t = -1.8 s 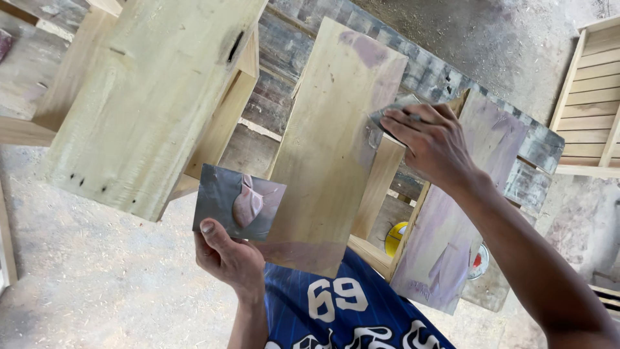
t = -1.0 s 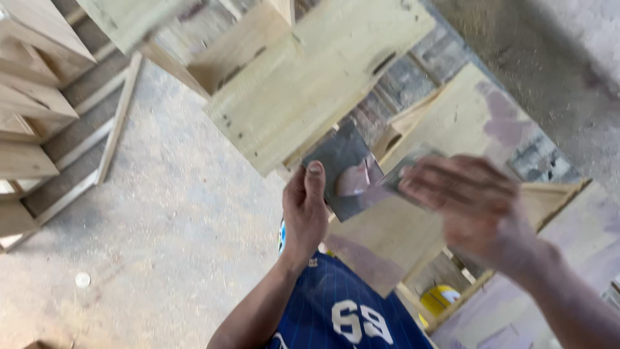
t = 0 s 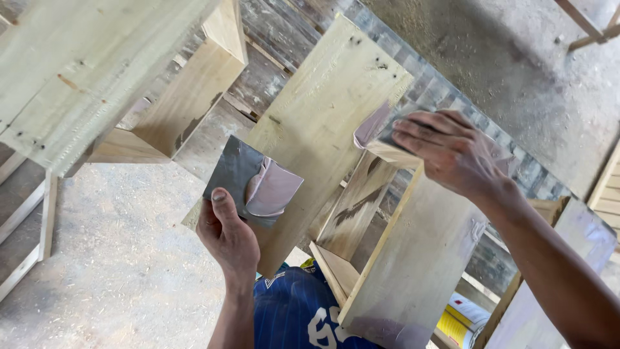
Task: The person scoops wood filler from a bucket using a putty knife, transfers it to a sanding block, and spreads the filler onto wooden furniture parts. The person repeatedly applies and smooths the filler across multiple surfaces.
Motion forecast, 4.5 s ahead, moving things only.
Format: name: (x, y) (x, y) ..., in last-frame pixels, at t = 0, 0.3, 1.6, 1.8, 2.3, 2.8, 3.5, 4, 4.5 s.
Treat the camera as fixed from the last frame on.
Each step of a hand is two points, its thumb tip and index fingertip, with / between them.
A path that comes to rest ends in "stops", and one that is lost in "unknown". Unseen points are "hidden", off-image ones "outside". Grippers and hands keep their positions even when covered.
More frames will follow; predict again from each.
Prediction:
small metal putty scraper: (399, 129) (396, 123) (400, 57) (362, 48) (406, 41) (373, 85) (342, 63) (376, 108) (394, 129)
left hand: (217, 191)/(238, 207) (206, 192)/(232, 186) (216, 194)/(238, 209) (218, 196)/(239, 213) (218, 177)/(229, 203) (221, 178)/(237, 199) (218, 183)/(234, 199) (208, 181)/(223, 208) (205, 183)/(222, 204)
right hand: (418, 137)/(391, 130) (414, 132)/(384, 131) (427, 59)/(401, 51) (386, 65)/(373, 49) (415, 57)/(399, 40) (390, 95)/(378, 81) (353, 69)/(342, 51) (386, 114)/(366, 105) (407, 149)/(381, 129)

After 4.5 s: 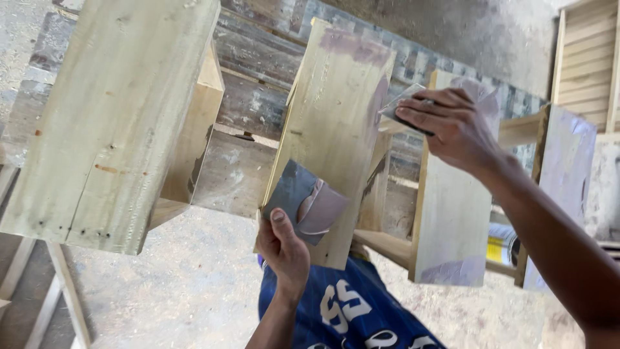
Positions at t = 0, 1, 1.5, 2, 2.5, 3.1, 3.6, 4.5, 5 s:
large square metal plate: (304, 202) (323, 207) (411, 310) outside outside outside outside (355, 208) (323, 206)
small metal putty scraper: (407, 110) (445, 138) (477, 310) outside outside outside outside (461, 182) (450, 202)
left hand: (276, 212)/(290, 225) (291, 220)/(305, 216) (370, 304)/(387, 302) outside outside outside outside/(346, 345) (330, 216)/(334, 207) (305, 209)/(303, 198)
right hand: (423, 123)/(397, 114) (455, 146)/(441, 128) (477, 316)/(477, 296) outside outside outside outside (467, 198)/(450, 186) (479, 216)/(445, 206)

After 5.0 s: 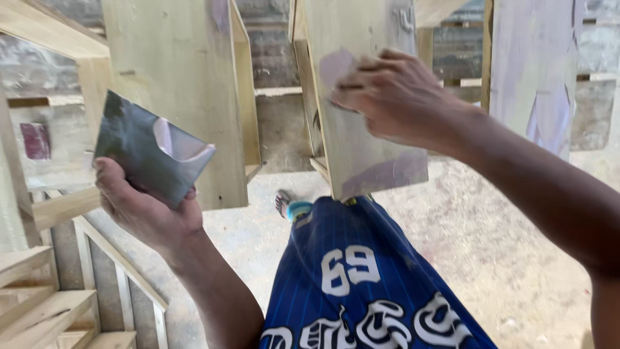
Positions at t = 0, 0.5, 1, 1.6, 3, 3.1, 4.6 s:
large square metal plate: (151, 148) (167, 157) (175, 159) (180, 155) (18, 262) (24, 282) (148, 268)
small metal putty scraper: (347, 89) (438, 156) (383, 59) (379, 17) (174, 200) (181, 204) (238, 199)
left hand: (100, 160)/(122, 147) (118, 164)/(133, 160) (125, 168)/(135, 164) (134, 174)/(155, 159) outside/(17, 273) outside/(34, 290) (107, 301)/(138, 273)
right hand: (386, 94)/(346, 96) (472, 151)/(446, 151) (412, 68)/(383, 59) (415, 26)/(374, 23) (205, 191)/(174, 204) (212, 197)/(177, 208) (271, 195)/(231, 207)

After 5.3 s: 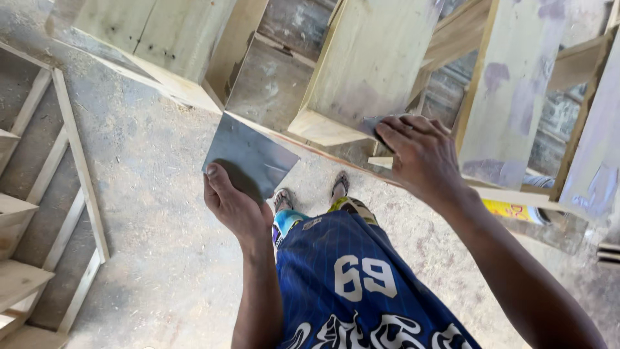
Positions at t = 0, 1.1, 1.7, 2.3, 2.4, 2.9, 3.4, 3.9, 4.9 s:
large square metal plate: (249, 158) (228, 162) (341, 155) outside outside outside outside outside outside
small metal putty scraper: (383, 130) (390, 108) (376, 146) outside outside outside outside outside hidden
left hand: (208, 169)/(229, 160) (187, 169)/(203, 160) (305, 142)/(323, 163) outside outside outside outside outside outside
right hand: (405, 142)/(381, 125) (418, 121)/(388, 108) (389, 166)/(378, 147) (439, 3)/outside outside outside outside outside outside

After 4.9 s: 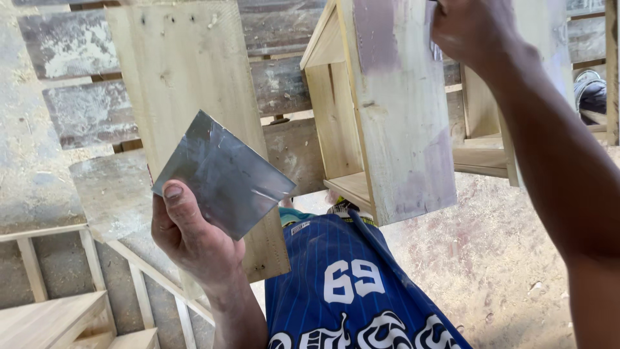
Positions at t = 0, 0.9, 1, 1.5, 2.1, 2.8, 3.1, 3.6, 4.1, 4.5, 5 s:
large square metal plate: (223, 175) (214, 184) (210, 184) (225, 186) (251, 206) (343, 275) (293, 283) (260, 251) (235, 240) (260, 230) (332, 247)
small metal putty scraper: hidden (367, 36) (371, 58) (406, 151) (418, 26) (428, 79) (407, 26) (419, 13) outside outside outside
left hand: (169, 187)/(198, 177) (157, 197)/(190, 181) (154, 199)/(184, 178) (168, 199)/(184, 164) (194, 220)/(225, 210) (304, 297)/(321, 282) (257, 304)/(267, 282) (219, 264)/(219, 229) (188, 243)/(184, 217) (231, 224)/(216, 211) (302, 252)/(275, 240)
right hand: (441, 15)/(424, 15) (409, 42)/(376, 36) (410, 57)/(374, 58) (430, 145)/(403, 146) (443, 43)/(415, 40) (452, 89)/(423, 89) (434, 30)/(408, 24) (447, 9)/(411, 16) outside outside outside

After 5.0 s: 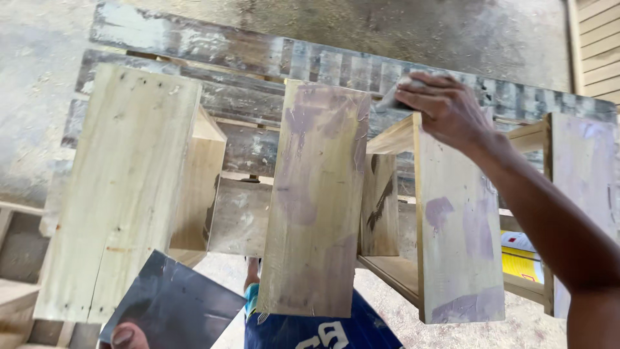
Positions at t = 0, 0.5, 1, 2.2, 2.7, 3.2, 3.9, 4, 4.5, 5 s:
large square metal plate: (174, 310) (200, 342) (298, 320) outside (124, 280) (57, 267) outside outside outside outside
small metal putty scraper: (397, 96) (375, 112) (417, 288) outside (359, 195) (333, 203) (307, 220) (234, 245) (22, 313) (59, 259)
left hand: (119, 302)/(128, 284) outside/(148, 331) (258, 345)/(262, 321) outside (56, 287)/(92, 270) outside/(18, 252) outside outside outside outside
right hand: (414, 99)/(390, 94) (401, 121)/(375, 119) (429, 294)/(412, 289) outside (377, 208)/(357, 203) (347, 202)/(331, 199) (326, 225)/(309, 213) (238, 256)/(224, 237) (46, 301)/(16, 288) (80, 267)/(56, 264)

